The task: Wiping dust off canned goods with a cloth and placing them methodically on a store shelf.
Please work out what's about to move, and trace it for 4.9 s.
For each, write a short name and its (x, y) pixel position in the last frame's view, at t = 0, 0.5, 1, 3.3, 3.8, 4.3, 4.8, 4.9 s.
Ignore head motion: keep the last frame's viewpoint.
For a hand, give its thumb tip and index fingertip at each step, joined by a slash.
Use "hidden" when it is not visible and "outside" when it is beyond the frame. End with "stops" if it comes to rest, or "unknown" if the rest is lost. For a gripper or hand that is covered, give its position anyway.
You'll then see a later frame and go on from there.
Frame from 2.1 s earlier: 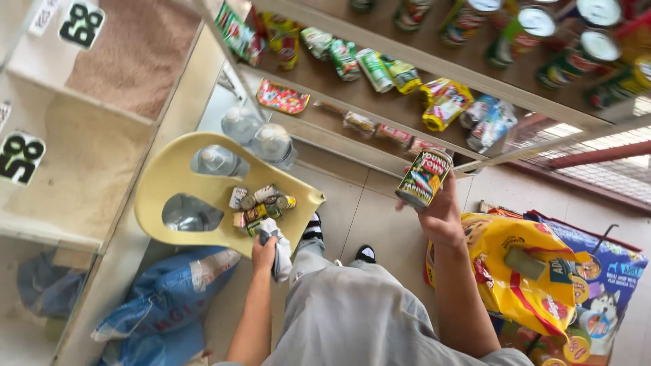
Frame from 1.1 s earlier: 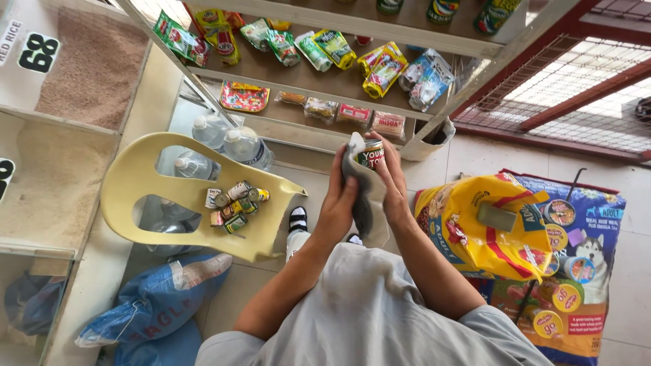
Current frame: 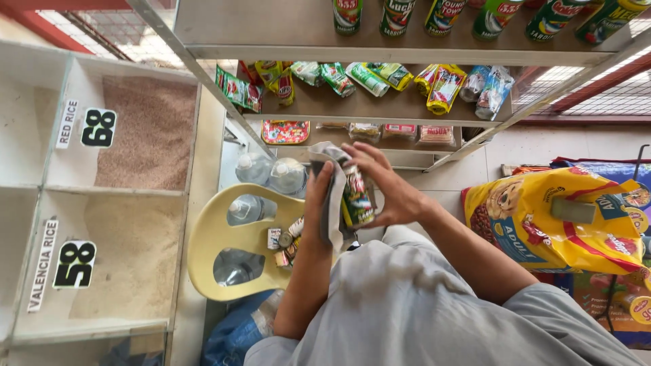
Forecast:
grey and white cloth: (331, 193) (341, 196) (354, 189) (250, 268) (253, 263) stops
Young's Town sardine can: (355, 195) (361, 183) (372, 169) (237, 240) (242, 235) stops
green Lucky sardine can: (397, 16) (397, 16) (397, 16) (397, 16) (385, 10) (383, 12) (377, 10) (384, 10)
left hand: (333, 164)/(337, 159) (354, 163)/(352, 164) (374, 161)/(364, 161) (221, 241)/(241, 228) (224, 235)/(240, 222) (228, 236)/(246, 224) stops
right hand: (354, 231)/(346, 160) (352, 217)/(356, 149) (363, 202)/(365, 131) outside (377, 15)/outside (381, 15)/outside outside outside

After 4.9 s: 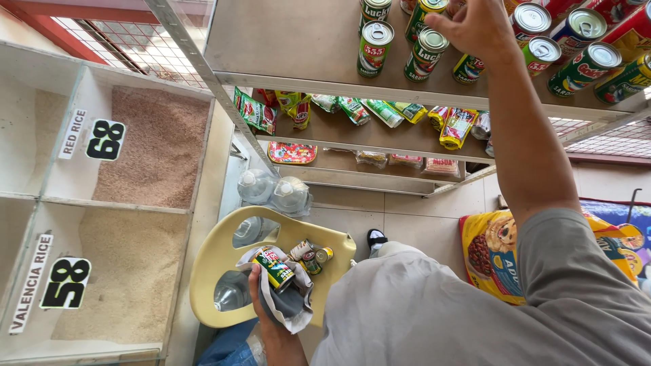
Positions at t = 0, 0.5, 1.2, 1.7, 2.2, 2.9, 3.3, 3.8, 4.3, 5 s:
grey and white cloth: (286, 301) (280, 301) (318, 247) (343, 244) (468, 279) (570, 358) (456, 335) (373, 286) (386, 296) (379, 281)
Young's Town sardine can: (274, 268) (269, 270) (329, 227) (373, 246) (507, 294) (582, 327) (466, 289) (398, 251) (402, 250) (389, 237)
left hand: (255, 267)/(276, 254) (253, 270)/(270, 255) (298, 214)/(314, 205) (333, 204)/(349, 201) (479, 251)/(462, 251) (602, 331)/(566, 308) (459, 290)/(455, 289) (389, 270)/(379, 256) (409, 288)/(382, 239) (403, 272)/(367, 236)
right hand: (429, 21)/(447, 16) (433, 12)/(446, 11) (330, 255)/(317, 199) (371, 289)/(360, 223) (499, 342)/(506, 262) (549, 354)/(576, 294) (468, 323)/(469, 255) (394, 291)/(414, 226) (425, 266)/(410, 223) (396, 216)/(393, 214)

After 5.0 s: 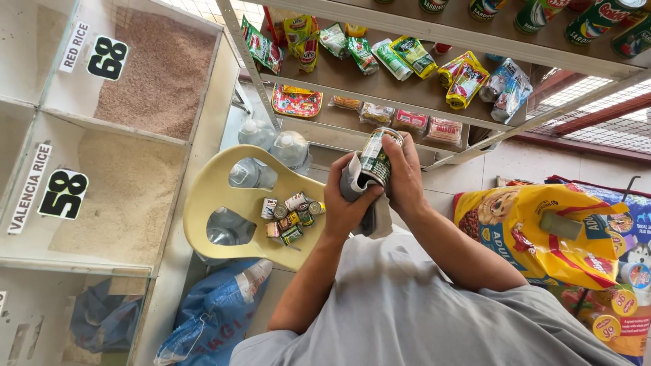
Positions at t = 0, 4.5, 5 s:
Young's Town sardine can: (378, 157) outside outside
right hand: (387, 134)/(385, 136) outside outside

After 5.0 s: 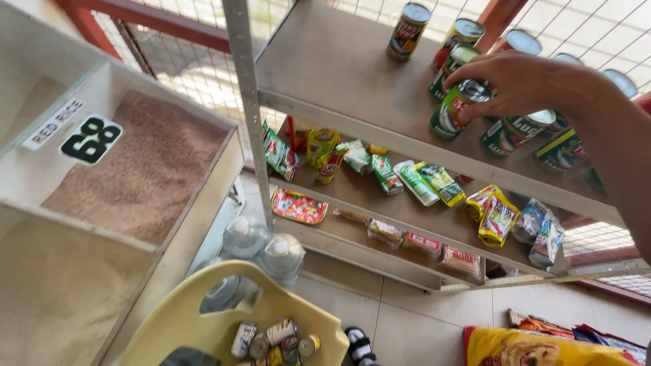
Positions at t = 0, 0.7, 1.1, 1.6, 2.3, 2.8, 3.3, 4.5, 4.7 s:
white Uni-Pak mackerel can: (281, 331) (281, 331) (281, 331) (281, 331) (281, 331) hidden hidden (329, 364) outside
small red and yellow can: (308, 346) (308, 346) (292, 323) (298, 318) (291, 350) stops
small can with silver lid: (258, 347) (258, 347) (258, 347) (258, 347) (258, 347) (238, 320) (243, 332) (246, 353) (247, 356)
right hand: (467, 117)/(452, 88) (342, 301)/(335, 289) (293, 332)/(286, 301) (304, 325)/(297, 305) (275, 314)/(271, 293) (253, 324)/(241, 306) (257, 333)/(239, 316) (337, 356)/(346, 355) outside

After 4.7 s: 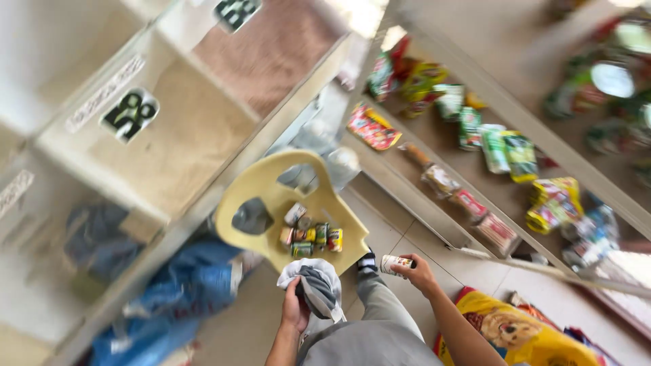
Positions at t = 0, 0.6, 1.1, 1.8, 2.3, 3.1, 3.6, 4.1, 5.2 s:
grey and white cloth: (315, 287) (456, 285) outside outside outside outside outside outside outside
white Uni-Pak mackerel can: (397, 265) outside outside outside outside outside outside outside outside
left hand: (299, 274)/(310, 274) (428, 243)/(466, 265) outside outside outside outside outside outside outside
right hand: (391, 267)/(402, 258) (566, 340)/(553, 292) outside outside outside outside outside outside outside

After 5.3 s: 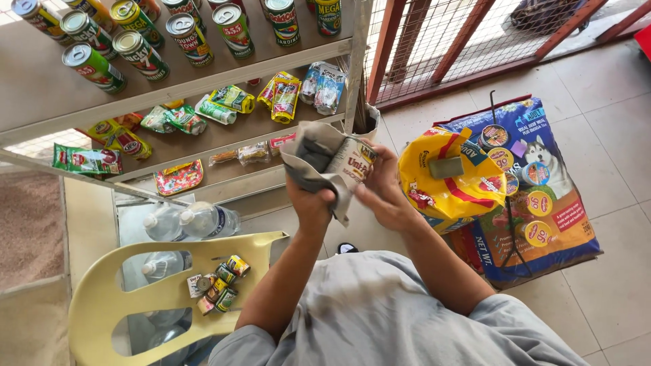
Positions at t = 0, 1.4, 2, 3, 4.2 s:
grey and white cloth: (315, 163) (236, 226) (160, 253) (215, 198) (224, 227)
white Uni-Pak mackerel can: (353, 165) (257, 177) (199, 207) (243, 182) (229, 194)
left hand: (347, 200)/(315, 161) (246, 227)/(231, 201) (177, 246)/(158, 223) (233, 194)/(231, 190) (249, 218)/(212, 199)
right hand: (356, 195)/(370, 148) (285, 190)/(277, 164) (226, 202)/(230, 177) (238, 218)/(238, 157) (229, 207)/(208, 179)

